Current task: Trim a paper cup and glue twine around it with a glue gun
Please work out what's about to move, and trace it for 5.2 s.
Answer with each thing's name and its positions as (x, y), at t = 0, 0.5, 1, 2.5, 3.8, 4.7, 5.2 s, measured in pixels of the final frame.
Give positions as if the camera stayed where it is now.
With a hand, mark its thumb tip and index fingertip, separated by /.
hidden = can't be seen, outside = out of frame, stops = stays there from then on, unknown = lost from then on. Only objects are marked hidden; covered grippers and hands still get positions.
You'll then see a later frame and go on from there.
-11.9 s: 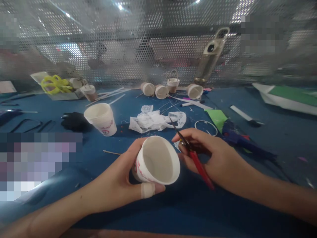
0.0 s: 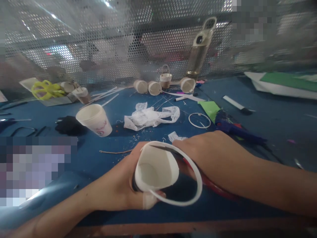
white paper cup: (156, 169) (150, 187) (152, 206) hidden (159, 193) (163, 206) (153, 180)
red-handled scissors: (187, 165) (186, 171) (183, 179) (185, 178) (187, 177) (185, 182) (190, 168)
white paper rim strip: (200, 185) (221, 208) (214, 207) hidden (225, 214) (202, 216) hidden
left hand: (160, 195)/(163, 149) (151, 232)/(171, 190) outside/(164, 231) unknown
right hand: (176, 156)/(184, 159) (185, 163)/(185, 164) (182, 168)/(183, 170) (180, 164)/(182, 168) (181, 169)/(181, 171) (174, 169)/(173, 173) (178, 158)/(179, 167)

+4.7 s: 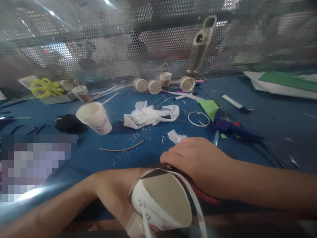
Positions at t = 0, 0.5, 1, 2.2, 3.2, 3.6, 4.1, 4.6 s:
white paper cup: (161, 200) (152, 176) (145, 153) (148, 158) (151, 164) (148, 153) (146, 149) (143, 152)
red-handled scissors: (183, 178) (188, 165) (198, 141) (189, 148) (188, 150) (189, 150) (185, 147) (179, 151)
left hand: outside/(158, 224) (153, 223)/(161, 180) (154, 162)/(153, 142) (152, 175)/(145, 138) (148, 165)/(151, 144) (158, 174)/(152, 137) (155, 165)/(155, 145) (147, 160)/(153, 147)
right hand: (172, 165)/(171, 169) (176, 155)/(177, 164) (169, 141)/(171, 145) (167, 152)/(171, 153) (168, 148)/(170, 150) (168, 151)/(174, 154) (166, 148)/(174, 152) (174, 145)/(172, 148)

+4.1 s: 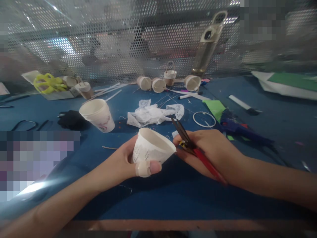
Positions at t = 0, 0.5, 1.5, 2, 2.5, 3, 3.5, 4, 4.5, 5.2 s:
white paper cup: (152, 149) (150, 152) (152, 155) (148, 148) (149, 144) (161, 157) (159, 180) (164, 185) (169, 190) (173, 195)
red-handled scissors: (193, 148) (187, 152) (187, 157) (192, 152) (189, 149) (186, 149) (190, 154) (189, 151) (190, 153) (190, 159)
left hand: (164, 167)/(161, 145) (155, 161)/(159, 147) (158, 153)/(164, 151) (153, 148)/(161, 144) (157, 162)/(150, 127) (159, 175)/(160, 135) (150, 158)/(157, 154) unknown
right hand: (173, 148)/(181, 153) (182, 146)/(179, 149) (183, 147)/(180, 149) (174, 148)/(181, 153) (175, 145)/(181, 147) (184, 143)/(177, 141) (182, 140)/(176, 131) (181, 138)/(175, 128) (177, 141)/(175, 132) (177, 140)/(182, 138)

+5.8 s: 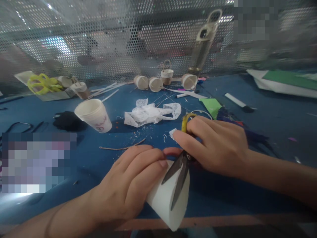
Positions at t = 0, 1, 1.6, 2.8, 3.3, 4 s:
white paper cup: (169, 194) (167, 188) (165, 186) (166, 189) (165, 190) (165, 198)
red-handled scissors: (186, 158) (183, 151) (181, 150) (180, 152) (180, 154) (179, 159)
left hand: (153, 179)/(167, 167) (162, 181)/(165, 159) (166, 194)/(171, 158) (161, 222)/(190, 154) (158, 221)/(192, 171) (158, 226)/(173, 210)
right hand: (176, 138)/(176, 137) (172, 139)/(179, 137) (179, 134)/(178, 136) (179, 140)/(182, 143) (179, 139)/(182, 143) (174, 149)/(182, 149)

